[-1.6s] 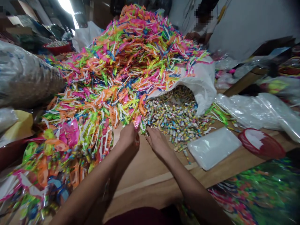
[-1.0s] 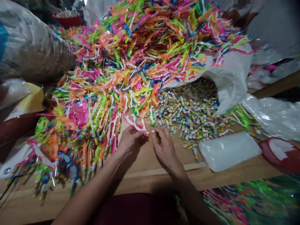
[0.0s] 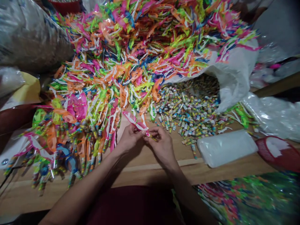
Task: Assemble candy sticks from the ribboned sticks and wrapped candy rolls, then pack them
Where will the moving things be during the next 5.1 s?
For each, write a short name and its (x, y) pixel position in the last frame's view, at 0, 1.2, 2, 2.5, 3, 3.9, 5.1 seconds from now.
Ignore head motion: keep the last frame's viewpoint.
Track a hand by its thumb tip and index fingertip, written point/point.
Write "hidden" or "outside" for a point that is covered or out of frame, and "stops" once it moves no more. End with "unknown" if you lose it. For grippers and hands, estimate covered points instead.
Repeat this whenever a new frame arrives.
green and white ribboned stick: hidden (137, 125) (129, 121) (131, 122) (130, 121) hidden hidden
orange and white ribboned stick: (143, 117) (143, 117) (143, 117) (143, 117) (143, 117) (145, 113) (135, 119)
wrapped candy roll: hidden (154, 125) (149, 127) (148, 132) (145, 135) hidden hidden
wrapped candy roll: hidden hidden hidden hidden hidden (156, 126) (149, 128)
left hand: (151, 132)/(145, 132) (131, 131)/(133, 128) (145, 122)/(140, 130) (146, 124)/(140, 135) (141, 128)/(136, 131) (141, 120)/(142, 123) (148, 122)/(143, 125)
right hand: (144, 137)/(147, 133) (156, 128)/(152, 124) (148, 129)/(144, 122) (145, 133)/(143, 129) (142, 138)/(143, 130) (156, 126)/(153, 125) (149, 128)/(147, 125)

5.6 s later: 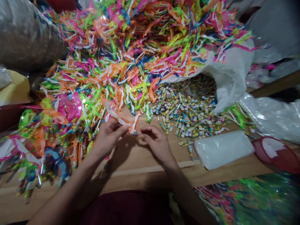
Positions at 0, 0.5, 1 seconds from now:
orange and white ribboned stick: (136, 120) (135, 120) (128, 121)
wrapped candy roll: hidden (158, 133) (145, 130)
left hand: (129, 124)/(124, 125) (134, 129)/(132, 128) (137, 127)/(132, 127)
right hand: (143, 133)/(142, 131) (162, 133)/(155, 131) (147, 134)/(144, 129)

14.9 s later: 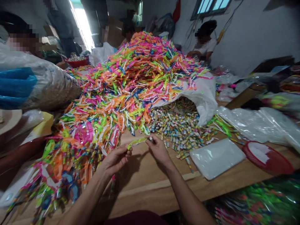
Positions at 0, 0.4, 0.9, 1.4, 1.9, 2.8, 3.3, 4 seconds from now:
yellow and white ribboned stick: (137, 142) (124, 146) (115, 148) (75, 122) (89, 133) (113, 137) (74, 119) hidden
wrapped candy roll: (151, 138) (139, 148) (130, 150) (112, 131) (118, 135) (127, 141) hidden hidden
left hand: (131, 148)/(129, 147) (131, 145)/(130, 149) (127, 147)/(124, 150) (90, 117)/(89, 123) (103, 127)/(103, 132) (123, 137)/(122, 143) (82, 118)/(65, 112) (142, 138)/(141, 133)
right hand: (146, 140)/(144, 138) (136, 149)/(133, 143) (129, 153)/(127, 151) (111, 136)/(110, 132) (119, 136)/(116, 133) (126, 140)/(126, 138) (158, 133)/(155, 133) (155, 133)/(152, 129)

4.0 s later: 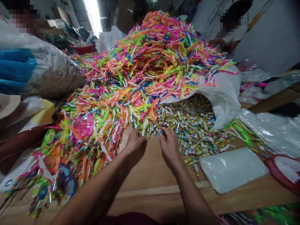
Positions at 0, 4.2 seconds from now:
left hand: (146, 137)/(145, 131) (102, 121)/(97, 116)

